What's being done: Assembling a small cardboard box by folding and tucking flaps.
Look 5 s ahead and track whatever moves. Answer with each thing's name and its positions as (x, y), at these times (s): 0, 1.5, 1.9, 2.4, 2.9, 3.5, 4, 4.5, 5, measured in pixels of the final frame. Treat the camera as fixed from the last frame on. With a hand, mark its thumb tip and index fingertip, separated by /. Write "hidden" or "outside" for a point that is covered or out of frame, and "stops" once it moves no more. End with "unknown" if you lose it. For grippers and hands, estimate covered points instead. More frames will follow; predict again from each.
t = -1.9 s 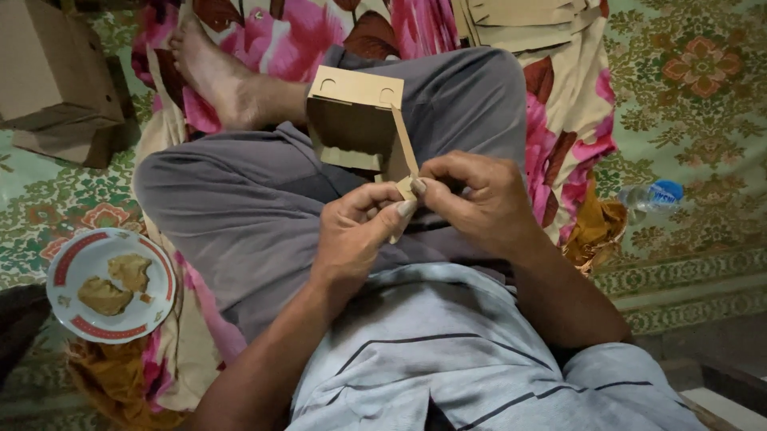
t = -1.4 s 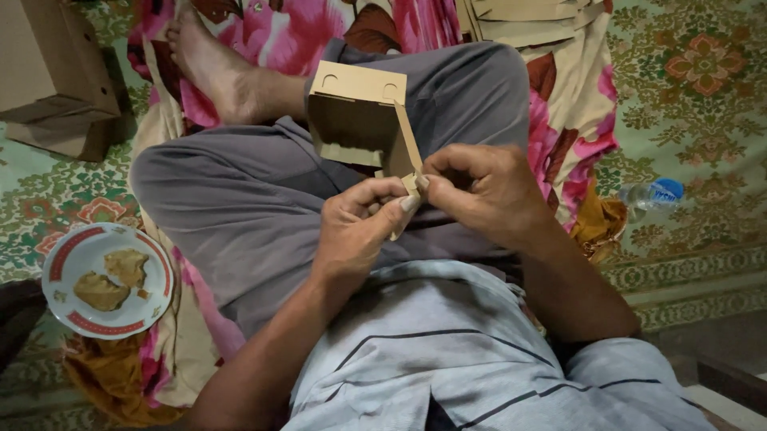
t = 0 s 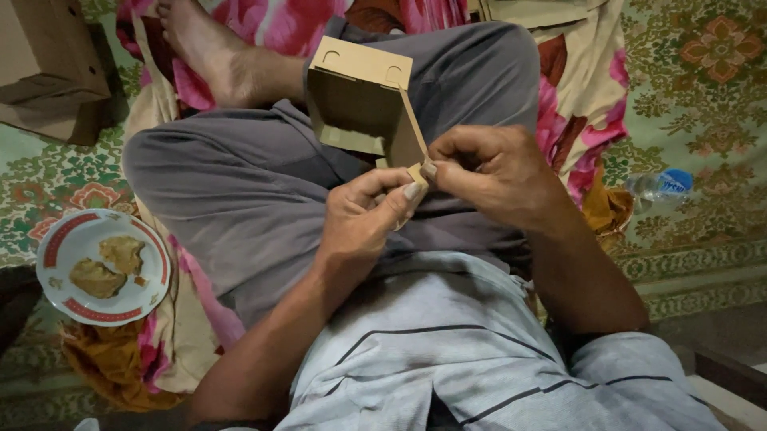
left hand: (414, 182)/(416, 179) (415, 196)/(420, 182) (413, 199)/(417, 188) (400, 195)/(407, 190) (400, 201)/(390, 169) (407, 202)/(408, 183) (403, 197)/(406, 182) (396, 190)/(402, 177) (396, 197)/(402, 194)
right hand: (435, 166)/(433, 169) (426, 172)/(424, 175) (428, 176)/(427, 178) (425, 180)/(423, 181) (424, 181)/(424, 184) (425, 182)/(426, 187) (428, 183)/(430, 187) (427, 177)/(424, 188) (422, 180)/(424, 187)

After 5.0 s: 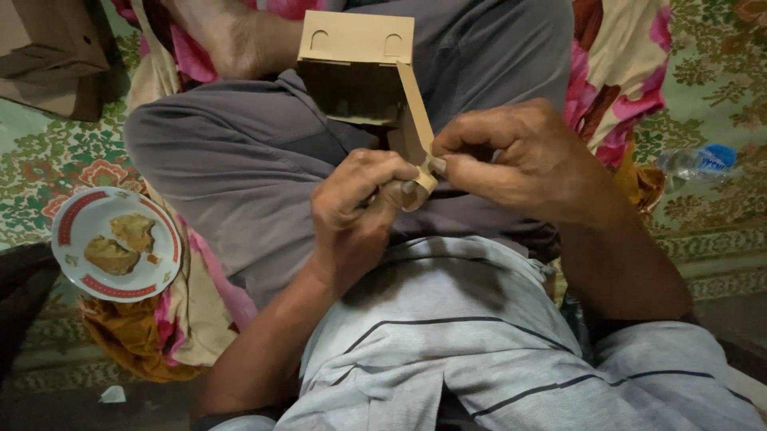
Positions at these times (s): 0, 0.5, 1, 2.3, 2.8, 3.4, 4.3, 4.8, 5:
left hand: (407, 178)/(413, 175) (394, 173)/(406, 175) (410, 186)/(416, 174) (399, 184)/(408, 180) (425, 209)/(428, 197) (414, 193)/(427, 202) (411, 190)/(419, 204) (389, 173)/(396, 193) (441, 211)/(433, 200)

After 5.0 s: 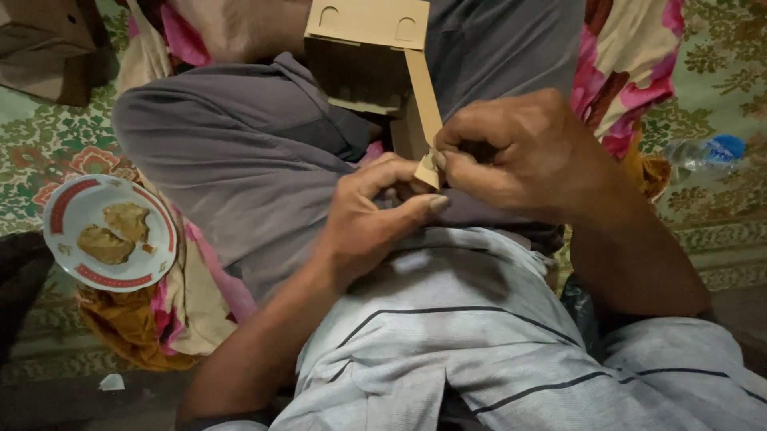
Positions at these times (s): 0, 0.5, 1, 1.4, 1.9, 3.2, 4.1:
small brown cardboard box: (378, 77) (373, 78) (372, 79) (371, 80) (374, 77) (391, 73) (441, 89)
left hand: (444, 203)/(436, 192) (409, 181)/(419, 194) (414, 184)/(423, 196) (416, 176)/(421, 198) (412, 170)/(414, 199) (435, 158)/(441, 170) (459, 164)/(449, 191)
right hand: (436, 153)/(442, 152) (444, 155)/(442, 159) (438, 156)/(440, 164) (443, 159)/(440, 160) (439, 139)/(449, 140) (463, 143)/(457, 138) (498, 173)/(491, 164)

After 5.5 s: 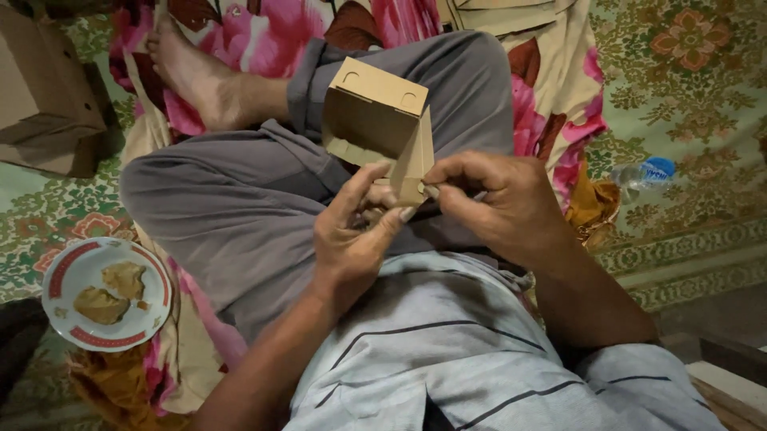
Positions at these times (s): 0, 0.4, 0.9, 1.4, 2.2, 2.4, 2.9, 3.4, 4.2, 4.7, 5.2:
small brown cardboard box: (382, 127) (379, 128) (370, 129) (368, 129) (370, 150) (367, 160) (369, 168) (369, 173) stops
left hand: (407, 212)/(386, 168) (404, 204)/(399, 175) (405, 206)/(402, 182) (372, 181)/(360, 156) (350, 196)/(354, 190) (339, 199)/(347, 203) (349, 208)/(359, 211) (359, 212)/(368, 214) (365, 216)/(374, 208) (371, 220)/(378, 210) (370, 221)/(379, 213)
right hand: (438, 185)/(430, 180) (434, 186)/(424, 176) (432, 178)/(409, 167) (405, 130)/(404, 132) (405, 167)/(410, 175) (389, 195)/(393, 190) (389, 212)/(391, 211) (393, 220)/(396, 224) stops

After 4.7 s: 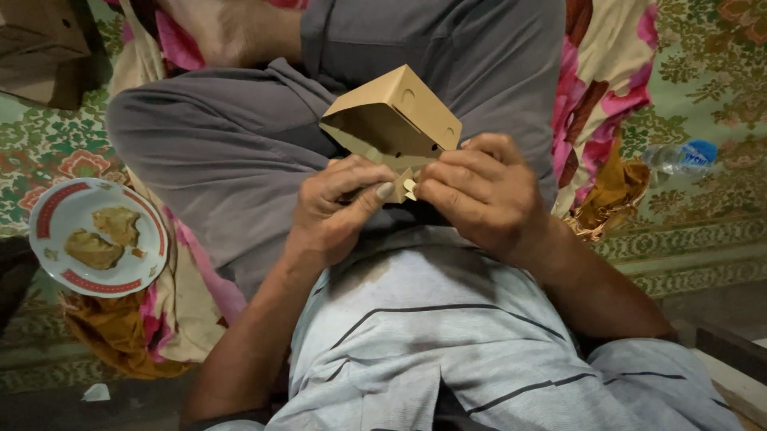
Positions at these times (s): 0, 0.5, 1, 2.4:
right hand: (421, 186)/(419, 193) (418, 184)/(420, 190) (428, 202)/(415, 202) (423, 191)/(410, 192)

